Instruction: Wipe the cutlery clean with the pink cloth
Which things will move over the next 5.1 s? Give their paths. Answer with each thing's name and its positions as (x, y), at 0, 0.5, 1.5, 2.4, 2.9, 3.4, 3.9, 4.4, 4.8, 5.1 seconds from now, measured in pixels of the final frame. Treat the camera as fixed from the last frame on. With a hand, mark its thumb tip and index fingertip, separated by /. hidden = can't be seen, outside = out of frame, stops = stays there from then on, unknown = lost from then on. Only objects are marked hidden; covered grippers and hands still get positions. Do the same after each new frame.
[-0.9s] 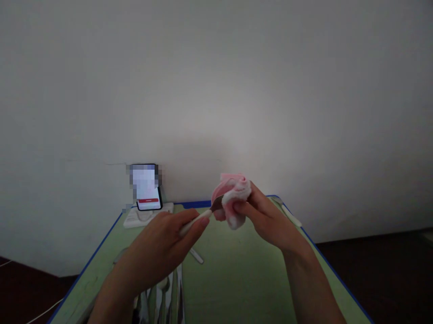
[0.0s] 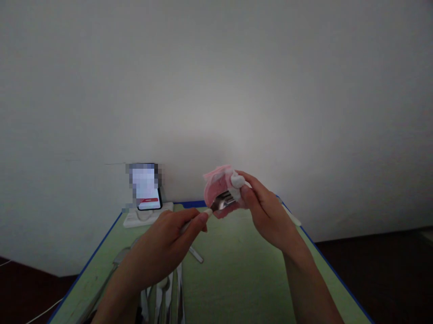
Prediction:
pink and white cloth: (225, 189) (229, 188) (225, 188) (252, 187) (235, 188) (229, 183) (225, 190) (229, 190) (228, 192) (227, 194)
white-handled fork: (206, 213) (206, 212) (207, 212) (217, 211) (212, 207) (204, 205) (206, 220) (188, 206) (197, 207) (199, 206)
left hand: (208, 215)/(205, 235) (207, 215)/(205, 234) (213, 215)/(206, 235) (215, 217)/(213, 236) (209, 209)/(206, 233) (208, 207)/(200, 230) (218, 222)/(210, 244) (194, 211)/(199, 192) (197, 205)/(201, 200) (199, 209)/(206, 197)
right hand: (243, 187)/(231, 172) (239, 192)/(229, 187) (219, 194)/(237, 176) (247, 181)/(240, 184) (252, 176)/(230, 174) (235, 184)/(232, 196) (220, 194)/(220, 193) (233, 187)/(229, 199) (231, 191)/(227, 199) (231, 191)/(226, 199)

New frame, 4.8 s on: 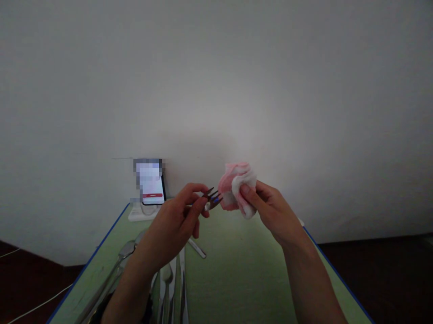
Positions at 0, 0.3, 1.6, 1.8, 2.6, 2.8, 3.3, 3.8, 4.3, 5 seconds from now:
pink and white cloth: (238, 187) (237, 189) (226, 222) (231, 220) (230, 228) (229, 229) (230, 231) (232, 230) (231, 231) (236, 231)
white-handled fork: (207, 202) (209, 201) (216, 200) (217, 208) (219, 220) (220, 220) hidden hidden hidden (221, 224)
left hand: (207, 199)/(210, 195) (209, 204)/(215, 192) (209, 198)/(207, 199) (208, 197)/(207, 206) (216, 210)/(205, 229) (216, 209)/(205, 230) (218, 209)/(205, 230) (220, 213)/(210, 236) (220, 212)/(209, 233) (218, 211)/(210, 232)
right hand: (242, 187)/(236, 195) (242, 186)/(235, 194) (225, 224)/(220, 219) (234, 226)/(231, 224) (218, 227)/(223, 229) (219, 228)/(223, 229) (218, 220)/(224, 229) (219, 221)/(226, 231) (218, 222)/(226, 229) (226, 222)/(231, 230)

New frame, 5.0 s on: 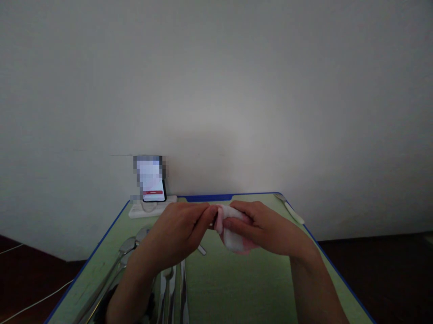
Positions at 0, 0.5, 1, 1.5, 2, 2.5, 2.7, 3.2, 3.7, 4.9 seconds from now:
pink and white cloth: (235, 229) (245, 240) (231, 231) (245, 242) (267, 235) (259, 246) (250, 230) (241, 228) (234, 223) (224, 223)
white-handled fork: (219, 222) (224, 226) (223, 225) (221, 224) (232, 218) (229, 227) (227, 218) (226, 225) (222, 222) (213, 218)
left hand: (216, 209)/(208, 230) (208, 204)/(198, 224) (219, 210)/(211, 232) (201, 200)/(186, 220) (205, 203)/(205, 208) (215, 201)/(212, 223) (214, 203)/(212, 218) (217, 218)/(215, 230) (217, 221)/(211, 229) (212, 215)/(212, 211)
right hand: (225, 220)/(230, 228) (236, 236)/(233, 234) (218, 219)/(217, 227) (237, 244)/(237, 239) (253, 229)/(248, 227) (245, 241)/(245, 237) (239, 229)/(239, 228) (237, 230)/(235, 224) (230, 226)/(226, 215) (220, 225)/(220, 218)

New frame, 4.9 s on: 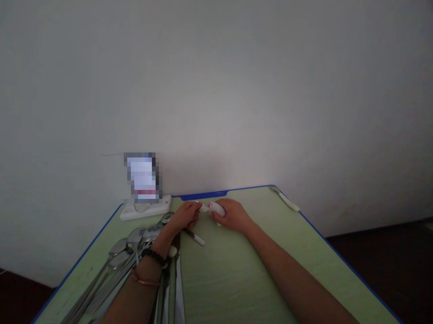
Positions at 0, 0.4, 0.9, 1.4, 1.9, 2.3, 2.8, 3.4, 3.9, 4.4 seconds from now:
pink and white cloth: (217, 212) (214, 213) (215, 210) (220, 199) (216, 207) (216, 207) (221, 202) stops
white-handled fork: (206, 209) (207, 212) (207, 209) (211, 203) (210, 210) (210, 209) (215, 205) stops
right hand: (213, 213)/(213, 208) (212, 217)/(213, 210) (212, 215)/(211, 207) (225, 203)/(219, 194) (221, 211)/(214, 202) (220, 212)/(214, 204) (227, 206)/(220, 197) stops

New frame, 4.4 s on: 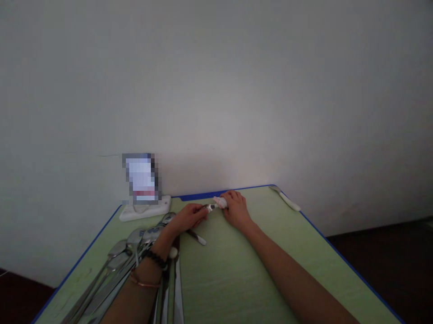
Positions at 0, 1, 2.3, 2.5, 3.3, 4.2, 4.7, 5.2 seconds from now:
pink and white cloth: (220, 202) (220, 202) (224, 197) (224, 196) (229, 195) (229, 197) (228, 200) (221, 206)
left hand: (209, 209)/(205, 219) (209, 208)/(205, 218) (212, 212)/(206, 221) (212, 209)/(208, 220) (207, 201)/(203, 213) (206, 204)/(206, 204) (204, 199)/(198, 214) (202, 196)/(199, 206)

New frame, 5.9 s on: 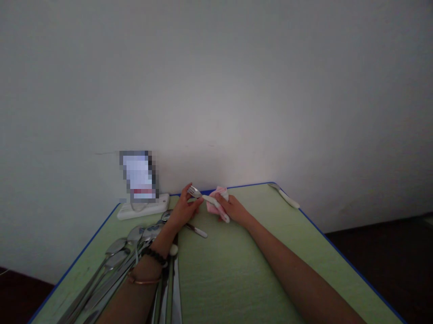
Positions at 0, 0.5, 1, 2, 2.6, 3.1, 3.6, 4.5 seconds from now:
pink and white cloth: (218, 202) (217, 202) (219, 203) (219, 206) (218, 205) (219, 198) (220, 192) (213, 213)
left hand: (203, 197)/(193, 183) (203, 196)/(197, 183) (200, 193)/(195, 180) (199, 190)/(196, 196) (196, 192)/(199, 190) (193, 192)/(196, 191) (195, 193)/(195, 189) (195, 196)/(199, 197)
right hand: (216, 194)/(216, 208) (215, 195)/(212, 205) (217, 194)/(212, 204) (212, 205)/(215, 211) (210, 203)/(215, 210) unknown

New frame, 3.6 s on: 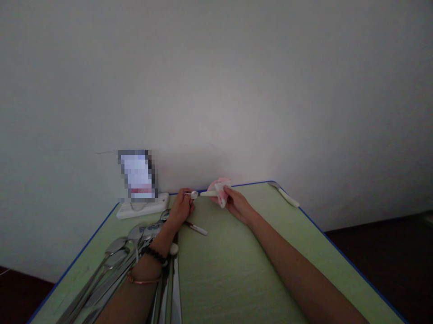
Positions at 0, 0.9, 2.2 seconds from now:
pink and white cloth: (220, 191) (212, 211) (217, 213)
white-handled fork: (206, 193) (202, 202) (209, 203)
left hand: (195, 192)/(194, 188) (194, 195)/(198, 195) (203, 195)/(202, 205)
right hand: (224, 186)/(220, 189) (211, 206)/(207, 204) (207, 200)/(208, 208)

